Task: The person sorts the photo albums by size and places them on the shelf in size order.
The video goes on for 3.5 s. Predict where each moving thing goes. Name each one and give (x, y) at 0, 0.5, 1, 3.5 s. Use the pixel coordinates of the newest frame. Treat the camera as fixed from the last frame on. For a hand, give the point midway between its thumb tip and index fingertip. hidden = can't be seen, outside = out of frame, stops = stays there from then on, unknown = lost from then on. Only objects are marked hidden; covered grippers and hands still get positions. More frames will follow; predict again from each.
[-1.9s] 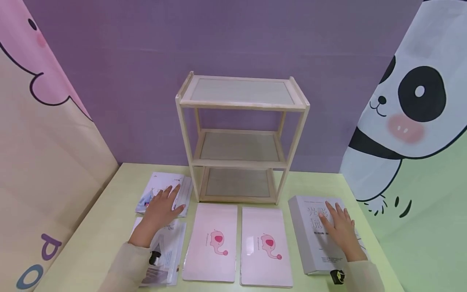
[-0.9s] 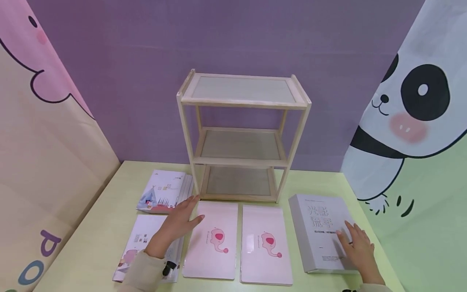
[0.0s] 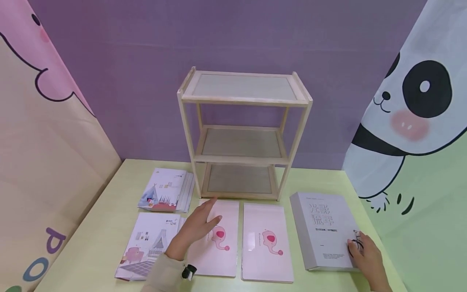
left hand: (212, 206) (226, 214) (241, 218) (283, 230)
right hand: (345, 233) (344, 236) (346, 237) (342, 245)

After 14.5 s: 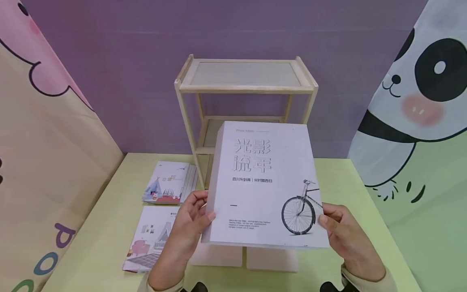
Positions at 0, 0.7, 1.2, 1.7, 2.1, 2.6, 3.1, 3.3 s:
large white bicycle photo album: (264, 182) (264, 165) (263, 162) (262, 161) (263, 150) (263, 131) stops
left hand: (209, 201) (200, 187) (198, 185) (198, 184) (199, 171) (200, 154) (200, 149) (199, 147)
right hand: (302, 208) (307, 197) (309, 193) (311, 194) (311, 182) (309, 162) (309, 158) (310, 158)

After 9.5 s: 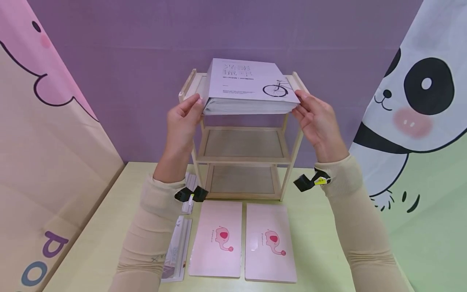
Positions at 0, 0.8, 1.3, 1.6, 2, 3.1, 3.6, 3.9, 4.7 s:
left hand: (196, 100) (197, 123) (200, 138) (203, 149) (211, 163) (220, 186) (224, 196) (225, 201) (228, 210)
right hand: (290, 94) (296, 121) (292, 141) (290, 152) (284, 166) (278, 197) (281, 206) (284, 210) (286, 221)

